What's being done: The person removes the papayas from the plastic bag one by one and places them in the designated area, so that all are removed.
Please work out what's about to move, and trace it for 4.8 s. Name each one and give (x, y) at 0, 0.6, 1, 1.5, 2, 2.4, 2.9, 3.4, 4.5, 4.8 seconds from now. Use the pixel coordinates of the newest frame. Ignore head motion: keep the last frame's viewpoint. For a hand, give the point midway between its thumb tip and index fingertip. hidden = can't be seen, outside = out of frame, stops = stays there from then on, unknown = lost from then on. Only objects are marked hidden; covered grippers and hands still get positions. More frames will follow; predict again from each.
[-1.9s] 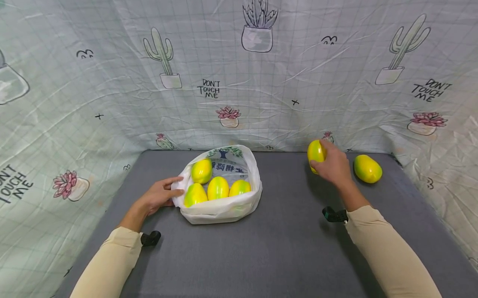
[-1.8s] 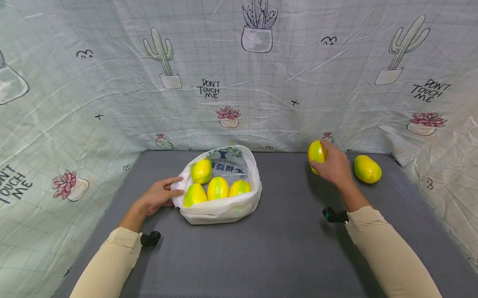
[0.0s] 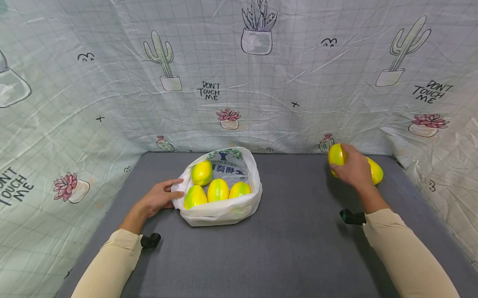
yellow-green papaya: (338, 158) (340, 158) (339, 161) (338, 163) (337, 164) (335, 165) (334, 165) (333, 166) stops
right hand: (337, 154) (339, 154) (339, 156) (339, 158) (337, 159) (337, 159) (335, 159) (334, 160) (322, 156) (308, 156)

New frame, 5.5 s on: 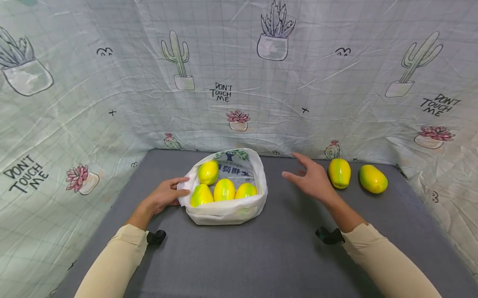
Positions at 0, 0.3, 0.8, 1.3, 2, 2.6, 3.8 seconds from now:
right hand: (287, 164) (274, 163) (250, 162) (229, 162) (209, 165) (206, 165) (205, 169)

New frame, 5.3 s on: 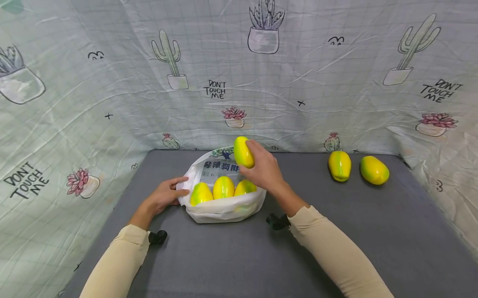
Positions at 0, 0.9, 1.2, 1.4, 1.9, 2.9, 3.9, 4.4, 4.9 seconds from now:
yellow-green papaya: (244, 152) (269, 151) (276, 151) (281, 153) (291, 155) (304, 158) (312, 159) (312, 162) (308, 164)
right hand: (241, 153) (267, 151) (274, 151) (280, 153) (290, 155) (303, 158) (312, 159) (312, 161) (308, 163)

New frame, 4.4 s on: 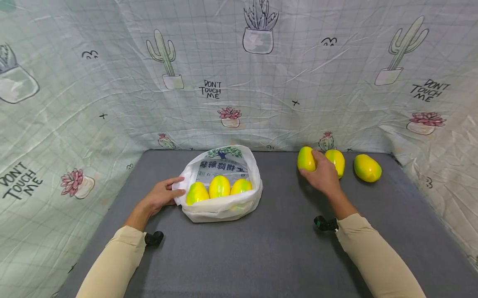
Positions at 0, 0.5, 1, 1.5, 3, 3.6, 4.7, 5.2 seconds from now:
right hand: (307, 160) (303, 162) (303, 162) (303, 162) (275, 163) (252, 169) (239, 183) (236, 187)

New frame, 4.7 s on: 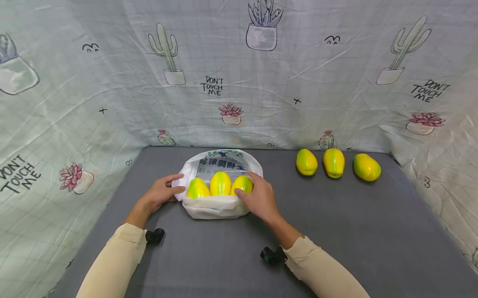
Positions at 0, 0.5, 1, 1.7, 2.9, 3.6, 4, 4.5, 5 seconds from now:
yellow-green papaya: (242, 186) (241, 188) (241, 186) (249, 172) (300, 186) (321, 188) (331, 189) (346, 190) (360, 190)
right hand: (240, 181) (237, 185) (237, 182) (247, 165) (298, 178) (319, 180) (330, 180) (346, 180) (360, 181)

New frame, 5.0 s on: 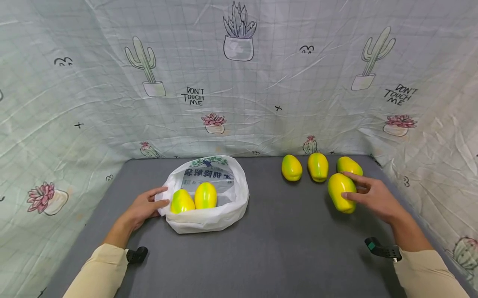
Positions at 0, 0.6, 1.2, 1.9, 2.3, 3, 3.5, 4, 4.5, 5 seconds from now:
yellow-green papaya: (342, 193) (358, 195) (362, 196) (360, 197) (357, 196) (352, 197) stops
right hand: (342, 184) (358, 185) (362, 187) (358, 188) (355, 186) (333, 180) (306, 183) unknown

